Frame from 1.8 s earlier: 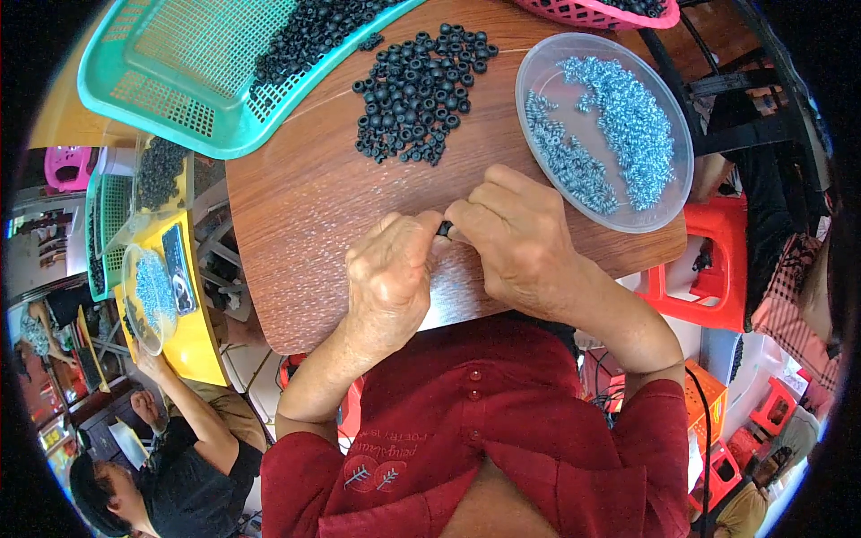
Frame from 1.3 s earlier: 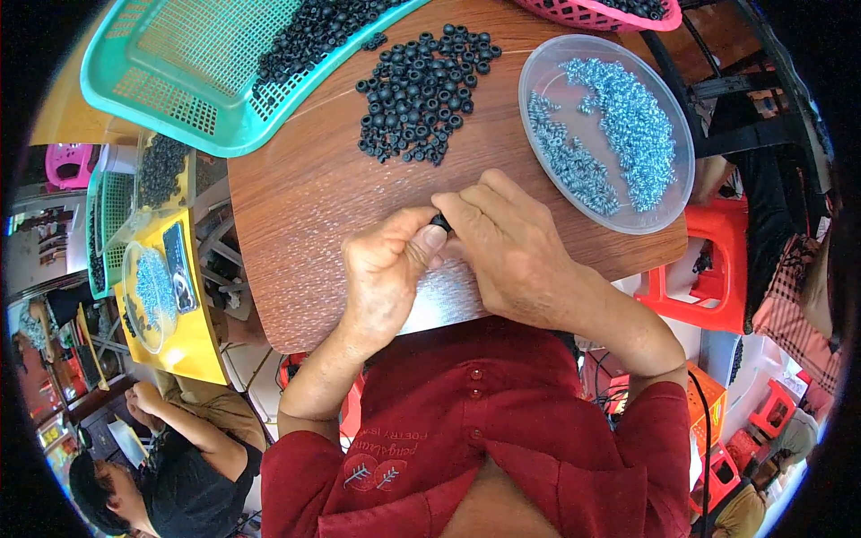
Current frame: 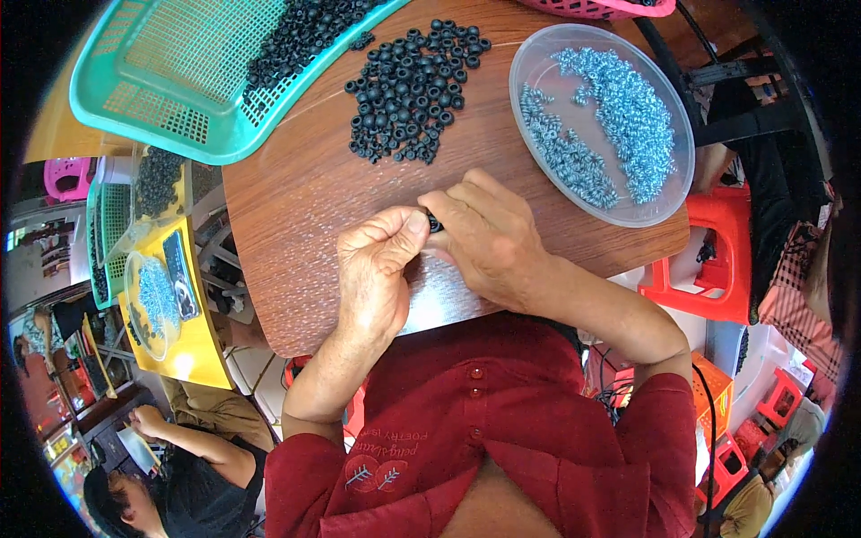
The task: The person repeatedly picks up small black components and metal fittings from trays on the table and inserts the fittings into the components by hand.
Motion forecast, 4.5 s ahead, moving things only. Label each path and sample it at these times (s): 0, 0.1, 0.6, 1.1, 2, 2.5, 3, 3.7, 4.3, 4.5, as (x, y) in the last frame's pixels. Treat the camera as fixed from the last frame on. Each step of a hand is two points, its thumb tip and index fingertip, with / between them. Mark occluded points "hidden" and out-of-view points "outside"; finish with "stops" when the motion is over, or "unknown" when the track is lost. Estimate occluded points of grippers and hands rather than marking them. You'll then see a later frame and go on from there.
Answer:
round black plastic cord-lock body: (433, 222) (433, 224) (438, 234) (451, 242) (442, 224) (437, 213) (428, 226) (463, 168) hidden hidden
left hand: (420, 216)/(434, 222) (419, 226)/(430, 223) (431, 229)/(443, 234) (443, 239)/(451, 241) (431, 215)/(445, 234) (416, 207)/(436, 218) (403, 218)/(422, 230) (362, 191)/(371, 187) (357, 131)/(347, 125) (361, 133)/(348, 131)
right hand: (434, 246)/(437, 215) (434, 248)/(433, 211) (460, 250)/(463, 239) (450, 256)/(464, 235) (451, 252)/(455, 240) (434, 238)/(445, 212) (439, 251)/(442, 226) (470, 194)/(474, 166) outside outside

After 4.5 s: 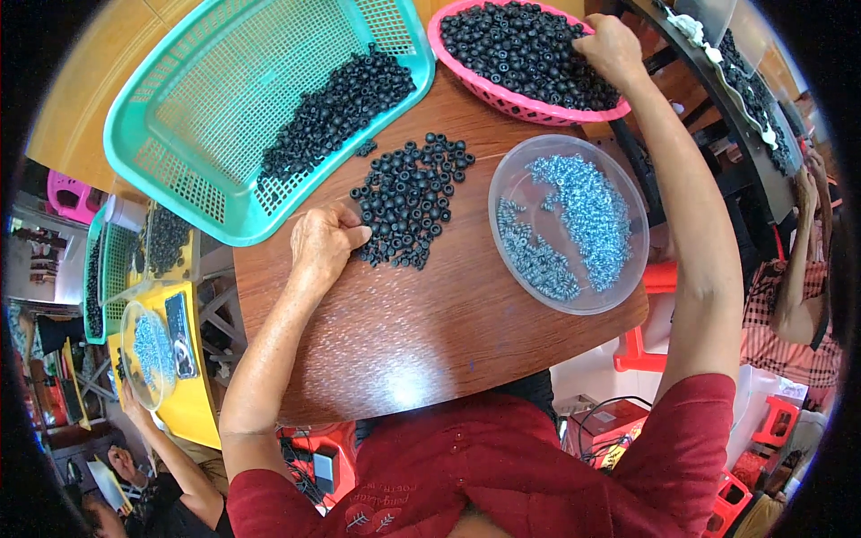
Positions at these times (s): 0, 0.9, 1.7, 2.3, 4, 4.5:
round black plastic cord-lock body: hidden (406, 306) (435, 319) (439, 321) stops
left hand: (362, 236)/(351, 232) (412, 320)/(400, 285) (426, 331)/(420, 307) (429, 324)/(430, 304) (439, 325)/(445, 314) (441, 326)/(445, 314)
right hand: (578, 41)/(581, 23) (443, 318)/(441, 300) (452, 326)/(445, 312) (457, 319)/(449, 310) (570, 208)/(562, 201) (553, 191)/(548, 183)

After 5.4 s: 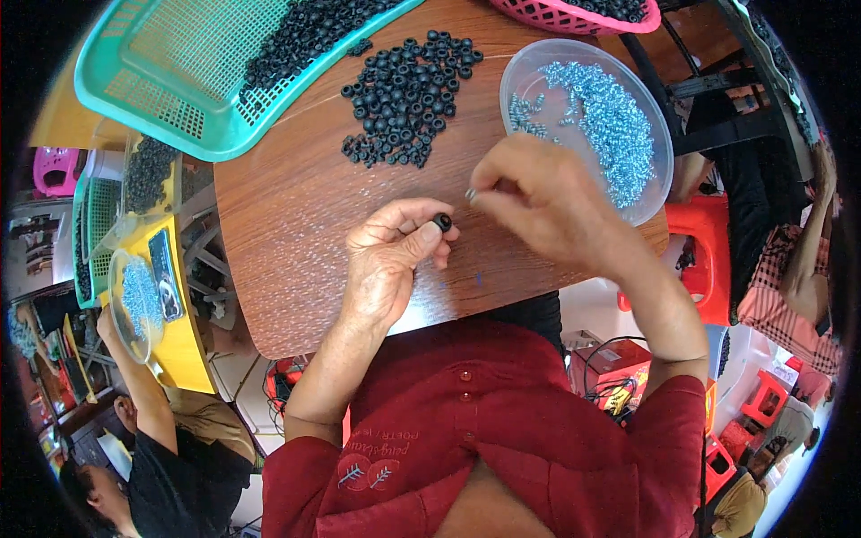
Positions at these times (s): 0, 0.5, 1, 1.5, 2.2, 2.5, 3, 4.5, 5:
round black plastic cord-lock body: (441, 222) (441, 232) (436, 236) (428, 230) (402, 230) (397, 232) (397, 230) (441, 239) (456, 244)
small bluish metal spring: (470, 195) (446, 229) hidden hidden hidden hidden hidden hidden hidden
small black plastic plunger: hidden hidden hidden hidden hidden (424, 171) hidden (448, 239) (464, 241)
left hand: (437, 231)/(441, 211) (441, 244)/(438, 220) (434, 247)/(433, 224) (421, 238)/(427, 217) (393, 239)/(400, 222) (389, 240)/(396, 223) (387, 236)/(395, 220) (435, 250)/(436, 228) (447, 245)/(450, 234)
right hand: (485, 195)/(496, 187) (463, 237)/(469, 225) (454, 237)/(452, 224) (451, 245)/(438, 231) (446, 178)/(439, 161) (441, 182)/(434, 169) (434, 189)/(435, 186) (464, 244)/(459, 235) (477, 247)/(479, 240)

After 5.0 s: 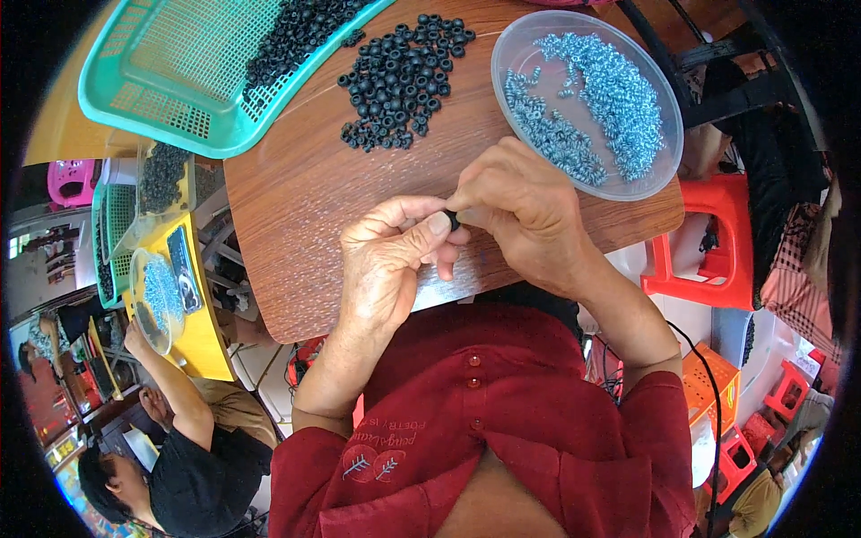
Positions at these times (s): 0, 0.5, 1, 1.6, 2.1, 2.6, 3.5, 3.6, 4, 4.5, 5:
round black plastic cord-lock body: (451, 219) (454, 214) (464, 206) (456, 209) (448, 207) (443, 207) hidden hidden hidden hidden hidden
left hand: (439, 219)/(445, 210) (443, 216)/(447, 207) (442, 205)/(451, 195) (442, 206)/(452, 216) (431, 200)/(444, 213) (431, 200)/(439, 221) (324, 107)/(323, 99) (329, 95)/(327, 83) (343, 95)/(339, 82) (343, 92)/(334, 92) (334, 65)/(335, 44)
right hand: (470, 220)/(469, 212) (470, 227)/(465, 205) (464, 221)/(463, 188) (459, 227)/(459, 195) (453, 225)/(452, 188) (447, 231)/(448, 200) outside outside unknown

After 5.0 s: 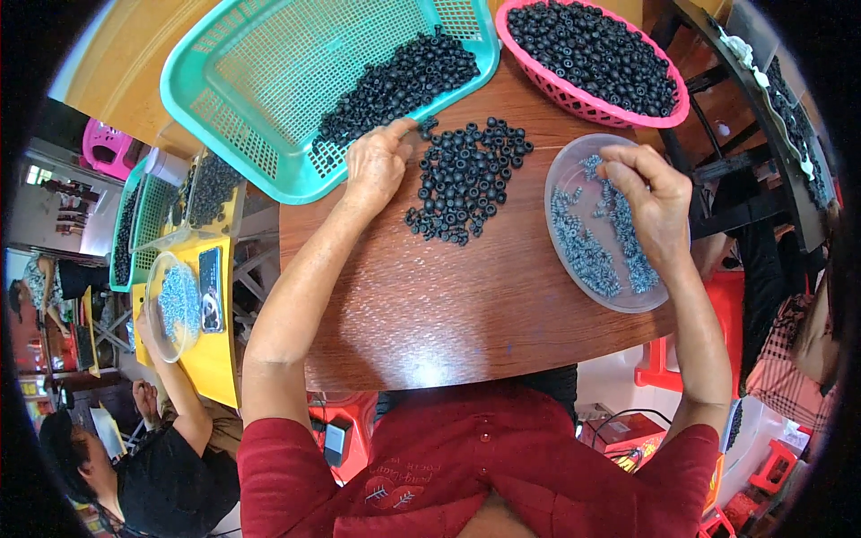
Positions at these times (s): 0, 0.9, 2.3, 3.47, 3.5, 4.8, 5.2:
round black plastic cord-lock body: hidden (398, 170) (512, 296) (474, 304) (474, 304) (444, 296) (457, 296)
small bluish metal spring: hidden hidden (540, 288) (480, 303) (480, 302) hidden hidden
small black plastic plunger: hidden hidden hidden hidden hidden (463, 247) (473, 291)
left hand: (406, 147)/(410, 127) (393, 162)/(395, 164) (507, 302)/(510, 282) (471, 312)/(470, 291) (470, 312)/(469, 292) (438, 304)/(442, 288) (455, 304)/(454, 283)
right hand: (612, 170)/(607, 156) (640, 232)/(639, 217) (553, 295)/(549, 287) (487, 309)/(492, 311) (486, 309)/(491, 312) (473, 253)/(473, 246) (481, 297)/(484, 286)

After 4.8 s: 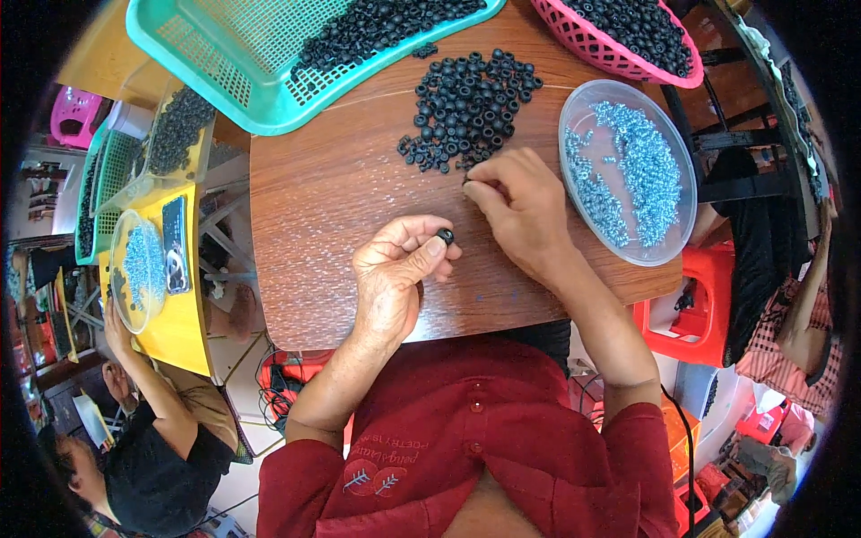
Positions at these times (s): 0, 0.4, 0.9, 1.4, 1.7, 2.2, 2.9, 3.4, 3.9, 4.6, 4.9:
round black plastic cord-lock body: (444, 235) (466, 234) (478, 237) (486, 247) (486, 247) (489, 252) (492, 260) (493, 259) (504, 262) (508, 254) (505, 254)
small black plastic plunger: (467, 180) (484, 228) (500, 234) (499, 240) (503, 245) (502, 251) (503, 257) hidden hidden hidden hidden
left hand: (438, 245)/(441, 226) (463, 243)/(461, 219) (475, 245)/(473, 220) (480, 260)/(479, 234) (482, 259)/(480, 229) (483, 263)/(483, 239) (486, 268)/(490, 248) (489, 265)/(490, 247) (495, 269)/(497, 255) (494, 249)/(495, 239) (491, 258)/(503, 258)
right hand: (478, 187)/(479, 180) (492, 237)/(497, 224) (500, 248)/(510, 226) (504, 248)/(505, 231) (509, 260)/(510, 237) (507, 265)/(507, 245) (516, 264)/(518, 255) (514, 262)/(517, 255) (519, 269)/(521, 257) (499, 267)/(514, 235) (501, 272)/(520, 235)

